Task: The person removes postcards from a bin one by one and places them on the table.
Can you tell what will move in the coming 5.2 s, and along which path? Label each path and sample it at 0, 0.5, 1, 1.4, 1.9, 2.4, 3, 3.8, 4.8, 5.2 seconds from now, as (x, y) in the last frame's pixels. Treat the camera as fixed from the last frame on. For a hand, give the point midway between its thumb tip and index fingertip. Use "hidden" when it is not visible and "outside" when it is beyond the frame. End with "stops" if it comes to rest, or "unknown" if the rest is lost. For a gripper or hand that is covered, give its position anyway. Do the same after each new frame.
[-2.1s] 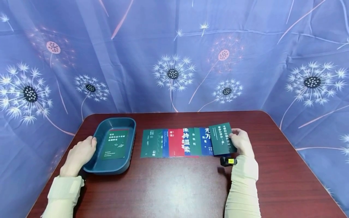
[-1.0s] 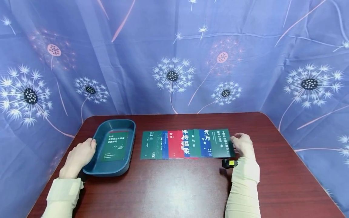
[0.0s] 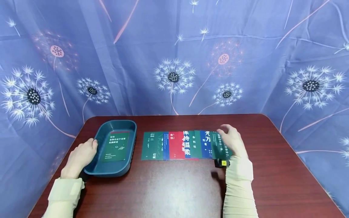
green postcard with planet drawing: (116, 147) (116, 147) (116, 147) (116, 147) (116, 147) (116, 147) (113, 148) (112, 149) (107, 155) (107, 151)
right hand: (222, 128) (201, 126) (167, 133) (139, 139) (118, 150) (116, 150) (114, 148) (120, 134) (117, 140) (115, 142)

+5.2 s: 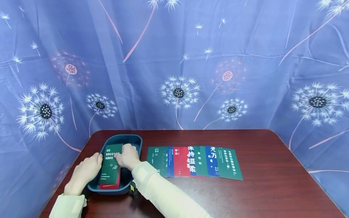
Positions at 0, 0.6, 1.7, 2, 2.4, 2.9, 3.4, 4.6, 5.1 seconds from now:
green postcard with planet drawing: (112, 164) (118, 159) (173, 147) (194, 143) (218, 144) (235, 150) (237, 158) (234, 161) (235, 162)
red postcard with two lines of white text: (111, 186) (126, 166) stops
right hand: (120, 155) (125, 148) (183, 130) (203, 125) (226, 129) (242, 137) (243, 145) (240, 148) (244, 148)

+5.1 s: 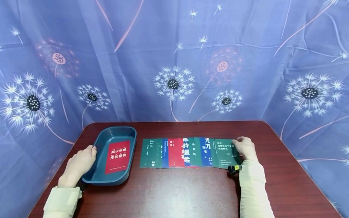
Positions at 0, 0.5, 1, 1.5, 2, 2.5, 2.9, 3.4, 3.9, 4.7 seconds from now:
right hand: (237, 140) (237, 139) (225, 131) (211, 127) (185, 129) (154, 130) (125, 142) (112, 139) (121, 134) unknown

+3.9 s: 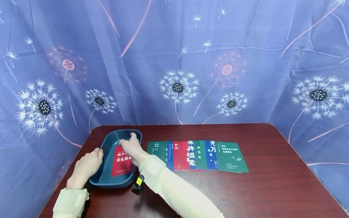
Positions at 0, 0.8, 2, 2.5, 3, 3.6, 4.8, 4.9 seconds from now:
red postcard with two lines of white text: (124, 160) hidden (113, 164) (111, 163) (113, 161) (127, 150) (205, 134) (210, 134)

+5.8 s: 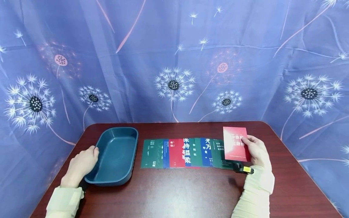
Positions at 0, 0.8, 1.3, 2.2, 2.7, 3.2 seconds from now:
red postcard with two lines of white text: (236, 144) (236, 151) (234, 152) stops
right hand: (242, 137) (243, 144) (241, 146) (246, 146) (247, 143) (247, 142)

